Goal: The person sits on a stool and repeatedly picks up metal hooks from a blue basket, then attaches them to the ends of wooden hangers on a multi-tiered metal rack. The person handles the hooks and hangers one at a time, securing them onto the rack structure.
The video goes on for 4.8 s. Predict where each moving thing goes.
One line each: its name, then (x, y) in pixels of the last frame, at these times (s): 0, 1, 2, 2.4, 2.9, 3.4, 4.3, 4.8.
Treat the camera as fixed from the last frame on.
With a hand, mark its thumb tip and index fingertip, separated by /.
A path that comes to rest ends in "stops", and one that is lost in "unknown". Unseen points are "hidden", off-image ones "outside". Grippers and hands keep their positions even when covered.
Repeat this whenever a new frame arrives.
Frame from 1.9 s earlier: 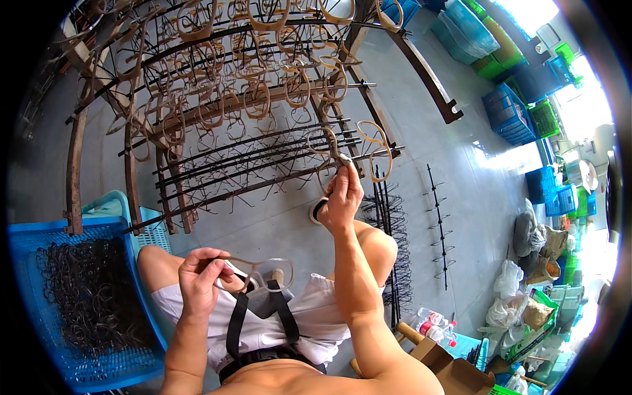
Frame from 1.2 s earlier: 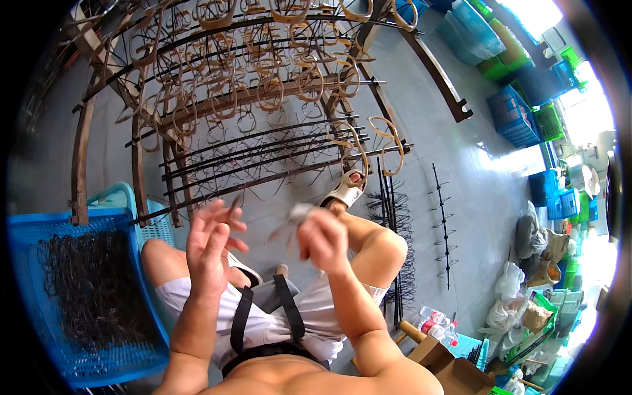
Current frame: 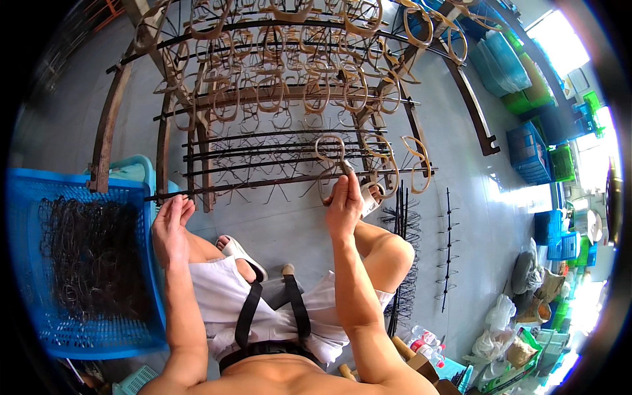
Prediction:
tan eyeglass frame: hidden hidden (136, 273) (165, 247) (329, 174) (316, 170) (288, 175) (286, 176)
left hand: (176, 199)/(181, 195) (167, 204)/(171, 197) (129, 293)/(110, 275) (187, 291)/(178, 276) (130, 243)/(120, 243) (124, 249)/(124, 245) (126, 263)/(131, 261) (128, 260)/(131, 258)
right hand: (342, 178)/(340, 170) (358, 164)/(348, 169) (164, 260)/(163, 242) (200, 260)/(194, 248) (329, 204)/(317, 203) (324, 176)/(321, 175) (300, 184)/(299, 177) (296, 185)/(297, 177)

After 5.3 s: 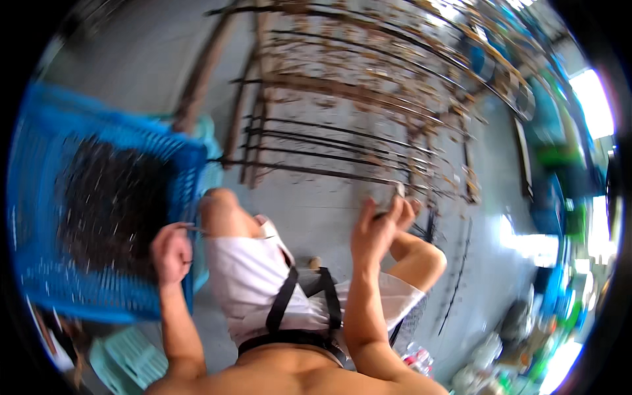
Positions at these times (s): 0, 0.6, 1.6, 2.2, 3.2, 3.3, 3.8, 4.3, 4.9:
tan eyeglass frame: (191, 233) (375, 178) (343, 172) (331, 171) stops
tan eyeglass frame: hidden hidden hidden hidden (168, 213) (182, 222) (303, 161) (295, 164) (281, 163)
left hand: (177, 232)/(188, 230) (158, 228)/(156, 226) (174, 214)/(177, 223) (175, 214)/(178, 221) (166, 209)/(173, 206) (177, 216)/(184, 211) (175, 192)/(180, 190) (167, 232)/(160, 228) (169, 234)/(163, 235)
right hand: (377, 201)/(398, 192) (381, 191)/(371, 190) (360, 184)/(354, 176) (340, 183)/(332, 181) (343, 189)/(345, 181) (317, 209)/(331, 193) (307, 175)/(305, 169) (308, 171)/(296, 174) (287, 178)/(288, 166)

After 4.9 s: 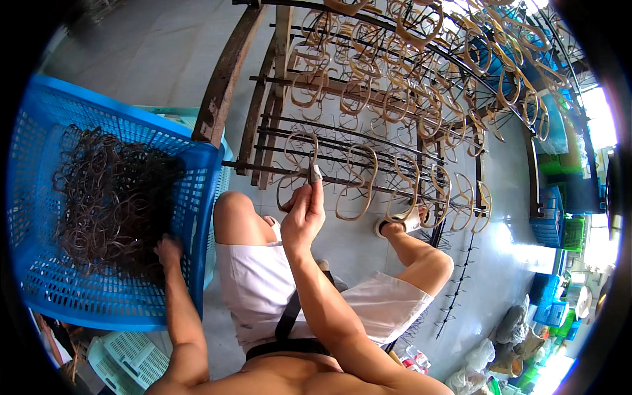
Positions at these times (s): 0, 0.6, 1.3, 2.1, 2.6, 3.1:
left hand: (174, 237)/(168, 237) (176, 232)/(175, 231) (222, 181)/(228, 177) (292, 143)/(291, 148) (284, 177)/(289, 177) (289, 194)/(292, 192)
right hand: (307, 186)/(308, 174) (301, 182)/(308, 169) (299, 183)/(309, 168) (305, 178)/(315, 164) (309, 178)/(321, 162) (313, 188)/(309, 182)

